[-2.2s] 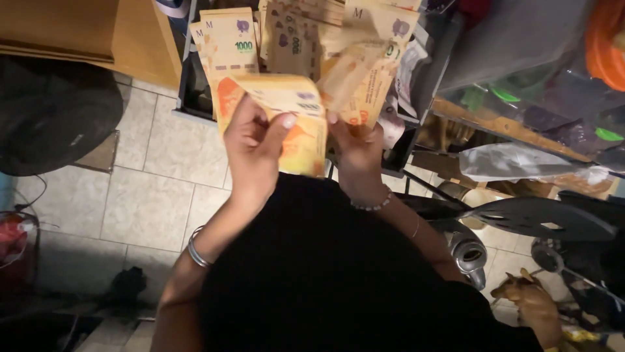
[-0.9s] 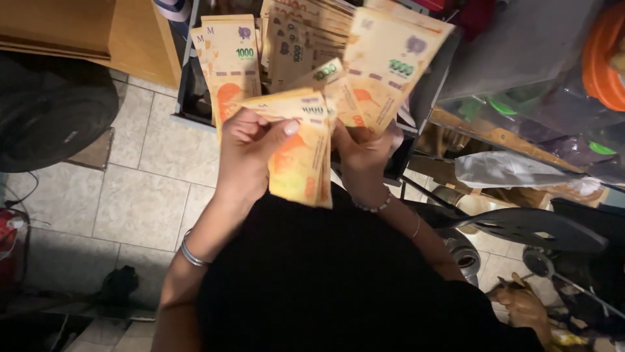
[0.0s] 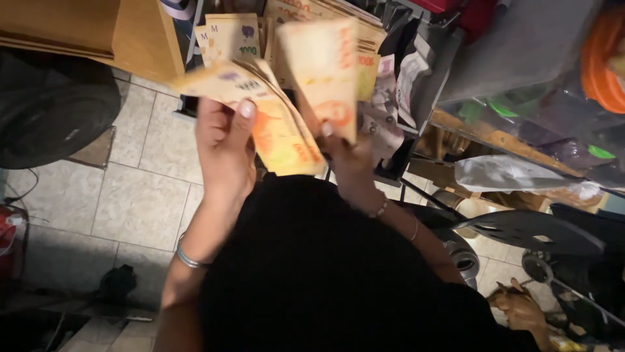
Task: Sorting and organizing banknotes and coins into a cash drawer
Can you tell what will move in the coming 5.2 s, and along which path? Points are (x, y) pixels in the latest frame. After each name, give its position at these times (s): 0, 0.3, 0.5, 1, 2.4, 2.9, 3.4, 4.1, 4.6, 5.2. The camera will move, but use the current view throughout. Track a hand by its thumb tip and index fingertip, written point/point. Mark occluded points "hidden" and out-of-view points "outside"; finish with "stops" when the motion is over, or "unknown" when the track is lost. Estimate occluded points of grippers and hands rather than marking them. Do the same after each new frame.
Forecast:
stack of orange 1000-peso banknotes: (262, 112) (133, 111) (196, 84) (193, 84) (283, 84) (295, 103) (261, 100) (260, 101) (270, 17) outside
small bunch of orange 1000-peso banknotes: (322, 78) (326, 67) (326, 67) (319, 52) hidden hidden hidden hidden hidden hidden
small pile of orange 1000-peso banknotes: (230, 44) (230, 44) (230, 44) (203, 37) hidden hidden hidden hidden hidden hidden
left hand: (247, 101)/(238, 85) (151, 119)/(95, 100) (198, 87)/(174, 72) (189, 82)/(151, 50) (252, 86)/(258, 67) (268, 106)/(275, 90) (241, 121)/(233, 68) (288, 114)/(317, 99) outside (292, 1)/outside
right hand: (328, 134)/(327, 140) (284, 152)/(280, 129) (264, 128)/(261, 98) (282, 76)/(281, 47) (287, 127)/(341, 45) (297, 118)/(318, 99) (284, 134)/(344, 91) (302, 132)/(329, 100) (421, 318)/(384, 300) (493, 285)/(473, 273)

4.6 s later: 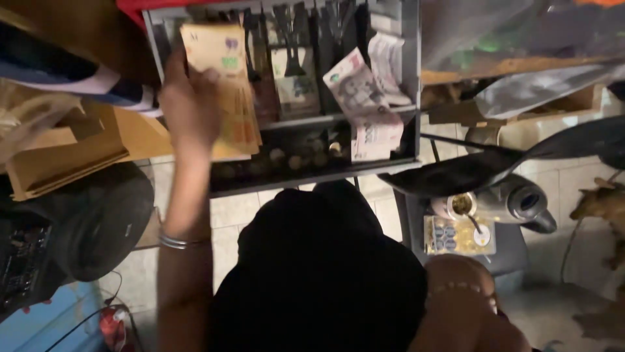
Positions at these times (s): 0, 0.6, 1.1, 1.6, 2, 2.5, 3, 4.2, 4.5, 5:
stack of orange 1000-peso banknotes: (223, 90) (217, 70) (225, 91) stops
pink 2000-peso banknote: (355, 86) (355, 86) (374, 90) (323, 80) (323, 133) (346, 168) (414, 120) (392, 136) (382, 148) (381, 162)
pink 2000-peso banknote: (389, 68) (389, 68) (397, 66) (408, 64) (420, 61) (387, 104) (440, 77) (429, 83) (408, 108) (403, 98)
pink 2000-peso banknote: (375, 135) (375, 135) (375, 135) (375, 135) (375, 135) (375, 135) hidden (388, 108) (361, 140) (349, 125)
left hand: (200, 72)/(188, 44) (235, 64)/(170, 50) (326, 79)/(346, 57) (290, 81)/(276, 69) (286, 104)/(281, 92) (368, 117)/(357, 112) (424, 80)/(402, 79) (388, 126)/(370, 70) (347, 115)/(357, 94) (342, 112)/(328, 80)
right hand: outside/(424, 351) (523, 317)/(500, 302) (404, 99)/(405, 83) (417, 94)/(407, 94) (473, 59)/(478, 50) (409, 94)/(404, 96) (452, 116)/(405, 74) (380, 115)/(390, 95) (363, 126)/(375, 116) (372, 125)/(383, 121)

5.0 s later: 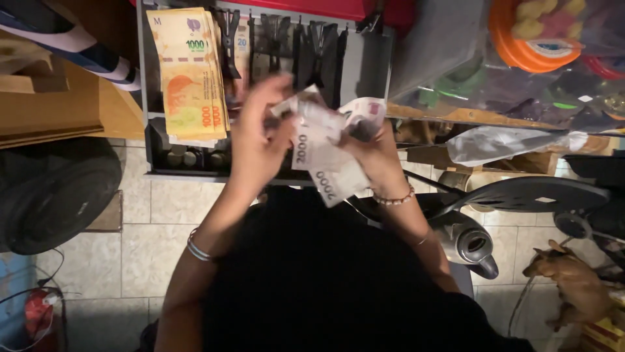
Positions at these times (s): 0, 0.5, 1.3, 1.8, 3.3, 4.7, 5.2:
stack of orange 1000-peso banknotes: (189, 74) (189, 74) (189, 74) hidden (157, 45) (255, 147) (267, 152)
pink 2000-peso banknote: (334, 171) (328, 179) (314, 141) hidden (291, 125) hidden hidden
pink 2000-peso banknote: (362, 115) (353, 129) hidden hidden hidden hidden hidden
pink 2000-peso banknote: (309, 129) (308, 108) hidden hidden hidden hidden hidden
left hand: (299, 113)/(289, 81) (306, 103)/(296, 81) (292, 110)/(271, 89) (541, 232)/(534, 199) (163, 82)/(140, 57) (241, 157)/(238, 116) (226, 154)/(240, 132)
right hand: (331, 135)/(343, 134) (315, 150)/(325, 134) (339, 140)/(331, 139) (402, 179)/(406, 142) (286, 103)/(257, 114) (237, 181)/(180, 105) (280, 152)/(255, 153)

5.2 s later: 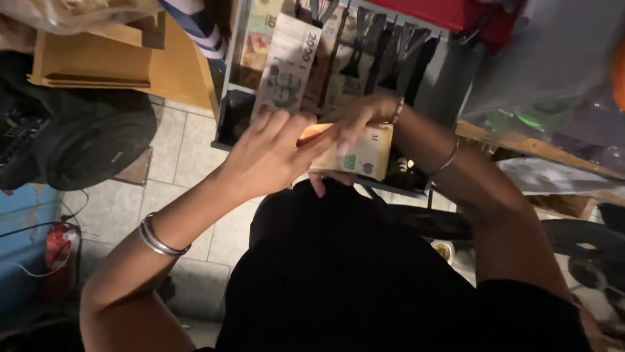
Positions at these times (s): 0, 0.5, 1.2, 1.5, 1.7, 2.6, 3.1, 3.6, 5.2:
stack of orange 1000-peso banknotes: (342, 149) (326, 130) (338, 71) (349, 164) (360, 165) (340, 150) (337, 144) (397, 152) hidden
pink 2000-peso banknote: (288, 70) (288, 70) (328, 41) hidden hidden hidden hidden hidden hidden
left hand: (311, 145)/(336, 128) (284, 105)/(285, 103) (295, 87)/(305, 36) (333, 154)/(346, 150) (346, 154)/(346, 155) (321, 155)/(318, 123) (325, 149)/(317, 133) (383, 142)/(406, 144) unknown
right hand: (347, 150)/(316, 144) (338, 144)/(307, 134) (338, 98)/(387, 32) (350, 169)/(359, 147) (370, 173)/(374, 166) (368, 161)/(383, 154) (365, 158)/(390, 145) (408, 148)/(416, 158) unknown

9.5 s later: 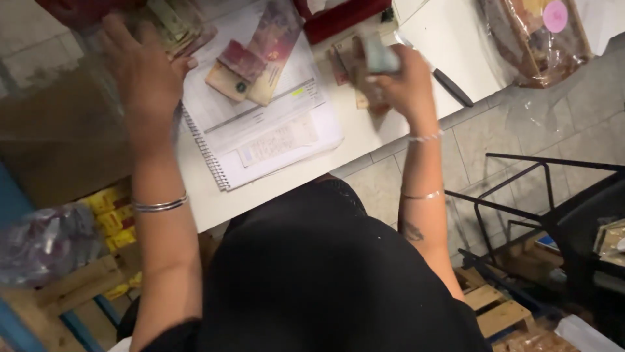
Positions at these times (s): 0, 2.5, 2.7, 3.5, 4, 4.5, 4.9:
bunch of mixed banknotes with grey 50 on top: (369, 66) outside outside outside outside outside outside
bunch of purple 100-peso and other banknotes: (176, 27) outside outside outside outside outside outside
left hand: (188, 56)/(148, 30) outside outside outside outside outside outside
right hand: (369, 78)/(389, 50) outside outside outside outside outside outside

